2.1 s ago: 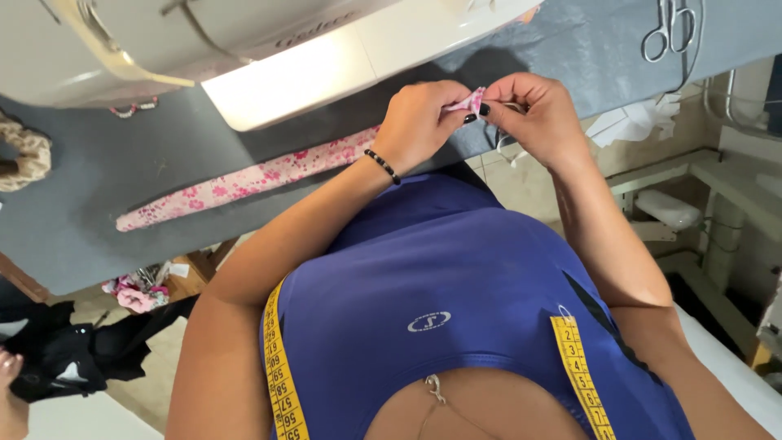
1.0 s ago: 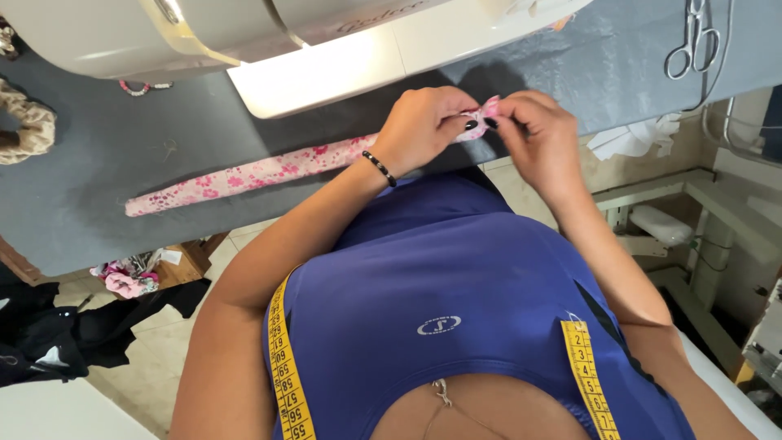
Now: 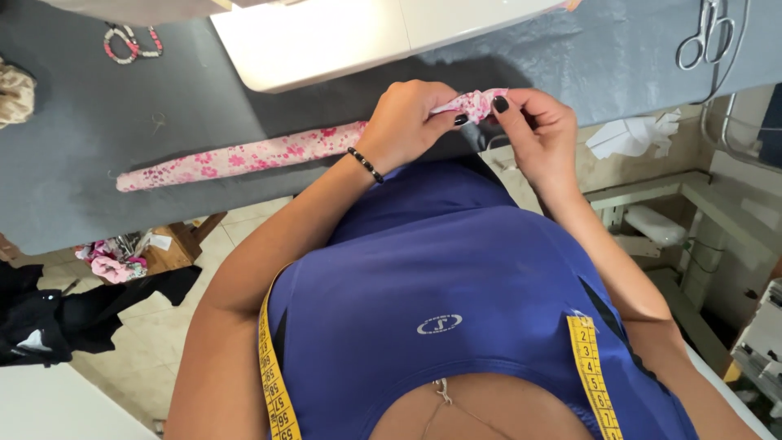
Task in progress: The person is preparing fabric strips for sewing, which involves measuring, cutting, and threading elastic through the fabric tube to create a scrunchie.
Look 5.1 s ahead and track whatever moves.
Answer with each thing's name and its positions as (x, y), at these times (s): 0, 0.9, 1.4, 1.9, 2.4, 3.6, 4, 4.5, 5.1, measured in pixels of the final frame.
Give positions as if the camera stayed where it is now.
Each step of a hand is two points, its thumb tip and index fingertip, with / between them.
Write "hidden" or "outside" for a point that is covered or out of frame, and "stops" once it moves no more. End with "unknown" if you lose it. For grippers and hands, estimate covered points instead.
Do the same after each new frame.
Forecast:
pink floral fabric tube: (312, 144) (314, 143) (284, 155) (316, 141) (296, 142) (310, 150) stops
white elastic band: (495, 142) (541, 76) (531, 75) (533, 167) hidden hidden hidden hidden hidden
left hand: (453, 115)/(450, 124) (433, 119)/(428, 121) (449, 153)/(443, 110) (304, 141)/(296, 141) (440, 127)/(440, 133) (426, 122)/(432, 114) (428, 117)/(437, 110) (423, 113)/(427, 105) (403, 115)/(397, 126)
right hand: (501, 101)/(493, 103) (580, 106)/(568, 67) (470, 120)/(466, 116) (492, 116)/(490, 122) (473, 117)/(469, 124) (453, 108)/(457, 97) (446, 113)/(449, 101) (453, 110)/(462, 101) (510, 91)/(502, 72)

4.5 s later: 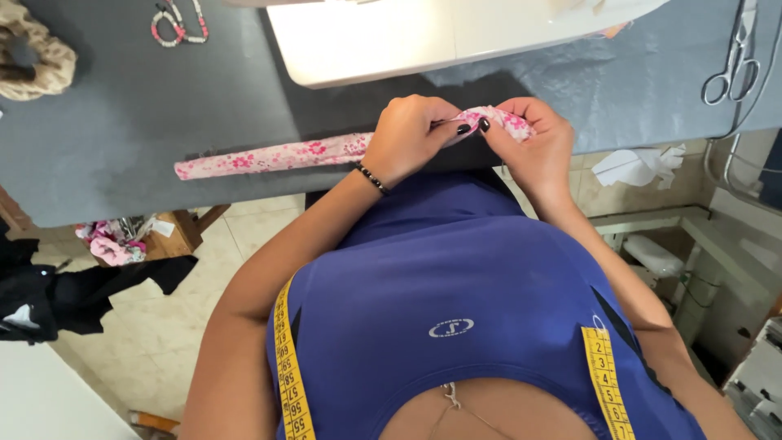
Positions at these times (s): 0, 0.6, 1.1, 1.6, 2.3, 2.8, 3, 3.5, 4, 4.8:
pink floral fabric tube: (348, 148) (346, 147) (348, 146) (349, 145) (300, 160) (253, 176) (251, 170) (246, 172) (258, 178) (395, 142)
white elastic band: hidden hidden (585, 121) (561, 108) (469, 132) (426, 151) (416, 162) (429, 158) (447, 143) (446, 148)
left hand: (457, 123)/(461, 115) (435, 123)/(428, 133) (432, 122)/(425, 135) (442, 122)/(438, 137) (429, 134)/(436, 134) (382, 149)/(390, 145) (375, 144)/(383, 144) (374, 150)/(381, 146) (381, 137)/(392, 140) (388, 148)/(396, 141)
right hand: (486, 122)/(497, 114) (544, 110)/(538, 90) (591, 122)/(596, 122) (537, 131)/(544, 86) (433, 141)/(442, 124) (389, 148)/(398, 136) (371, 159)/(385, 143) (382, 143)/(398, 140) (397, 135)/(409, 127) (390, 144)/(401, 132)

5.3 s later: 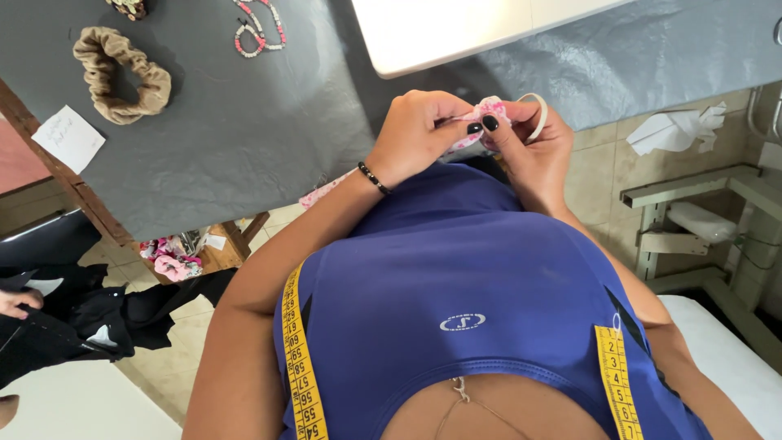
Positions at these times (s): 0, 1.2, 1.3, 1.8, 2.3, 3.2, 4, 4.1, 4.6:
pink floral fabric tube: (484, 116) (364, 96) (430, 117) (448, 122) (467, 125) (456, 136) (446, 136) (449, 135) (453, 140)
left hand: (469, 125)/(475, 117) (423, 110)/(424, 134) (402, 114)/(409, 133) (403, 129)/(414, 141) (447, 129)/(447, 142) (437, 131)/(447, 144) (445, 115)/(450, 136) (441, 122)/(448, 131) (429, 144)/(441, 154)
right hand: (488, 114)/(496, 110) (487, 124)/(488, 131) (517, 113)/(518, 122) (492, 121)/(501, 118) (473, 126)/(473, 127) (467, 131)/(465, 135) (457, 129)/(461, 129) (460, 124)/(464, 124) (475, 123)/(478, 123)

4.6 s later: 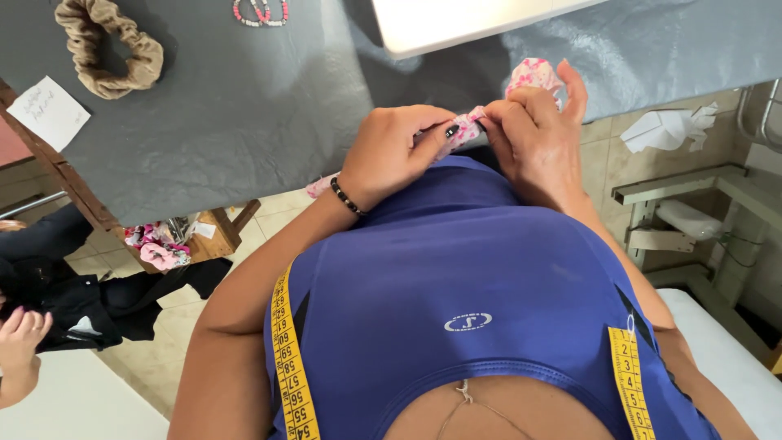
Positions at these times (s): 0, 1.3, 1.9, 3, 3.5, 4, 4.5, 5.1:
pink floral fabric tube: (466, 127) (475, 136) (468, 138) (475, 134) (452, 147) (452, 147) (464, 132) (457, 130)
left hand: (441, 130)/(452, 141) (454, 128)/(456, 142) (450, 140)/(448, 147) (431, 135)/(432, 142) (431, 130)/(436, 141) (443, 138)/(442, 154) (458, 113)/(443, 148) (454, 122)/(440, 152)
right hand: (488, 110)/(491, 110) (467, 140)/(476, 128) (478, 131)/(492, 131) (472, 137)/(463, 120) (476, 139)/(471, 149) (463, 138)/(462, 145) (458, 131)/(460, 135) (468, 122)/(462, 121)

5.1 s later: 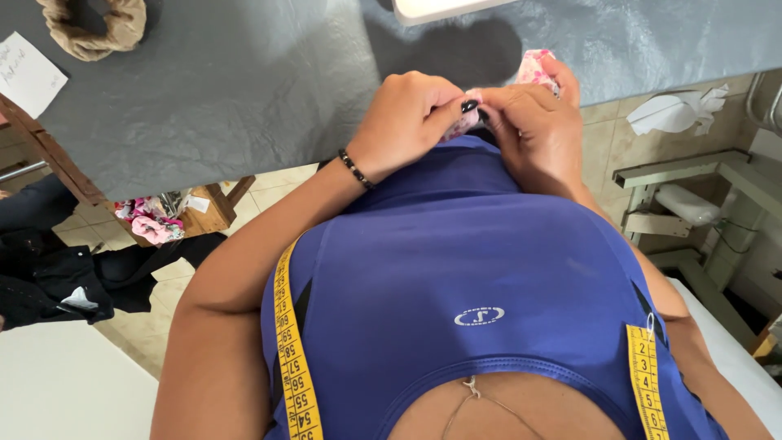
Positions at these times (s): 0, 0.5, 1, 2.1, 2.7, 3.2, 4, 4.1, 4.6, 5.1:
pink floral fabric tube: (472, 110) (469, 112) (484, 101) (474, 105) (491, 92) (493, 98) (475, 101) (476, 92) (475, 101) (467, 96)
left hand: (469, 101)/(451, 133) (455, 117)/(455, 128) (466, 105)/(467, 106) (451, 111)/(443, 129) (466, 109)/(458, 127) (471, 91)/(455, 103) (441, 89)/(458, 100) (418, 75)/(436, 79) (432, 77)/(446, 86) (425, 72)/(433, 74)
right hand: (484, 101)/(477, 100) (484, 107)/(481, 102) (484, 102)/(483, 106) (473, 107)/(472, 101) (485, 99)/(487, 90) (489, 95)/(489, 93) (479, 111)/(488, 105) (508, 98)/(522, 108) (496, 96)/(492, 98) (490, 89)/(488, 99)

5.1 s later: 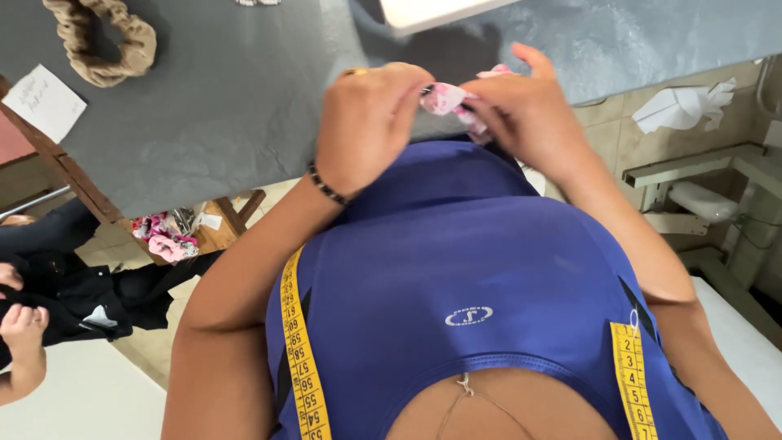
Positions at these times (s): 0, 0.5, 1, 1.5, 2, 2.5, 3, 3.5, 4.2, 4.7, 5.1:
pink floral fabric tube: (457, 105) (450, 116) (475, 110) (461, 120) (474, 79) (463, 106) (471, 100) (454, 112) (459, 113) (446, 88) (428, 74)
white elastic band: hidden hidden hidden hidden hidden (454, 103) (435, 103) (443, 80) hidden hidden (559, 75)
metal safety pin: hidden hidden (427, 102) (420, 105) (421, 95) (421, 86) (436, 79) (292, 43) stops
left hand: (414, 85)/(423, 87) (409, 97)/(419, 100) (419, 96)/(427, 109) (420, 83)/(422, 92) (423, 100)/(416, 123) (412, 84)/(411, 104) (421, 86)/(423, 94) (325, 81)/(306, 71) (453, 95)/(459, 78) (367, 70)/(373, 69) (301, 71)/(303, 75)
right hand: (480, 98)/(478, 107) (455, 107)/(441, 113) (444, 108)/(438, 114) (441, 113)/(452, 142) (443, 109)/(440, 111) (445, 112)/(438, 89) (438, 110)/(440, 100) (442, 96)/(439, 87) (446, 105)/(452, 97) (528, 90)/(528, 52) (579, 72)/(600, 43)

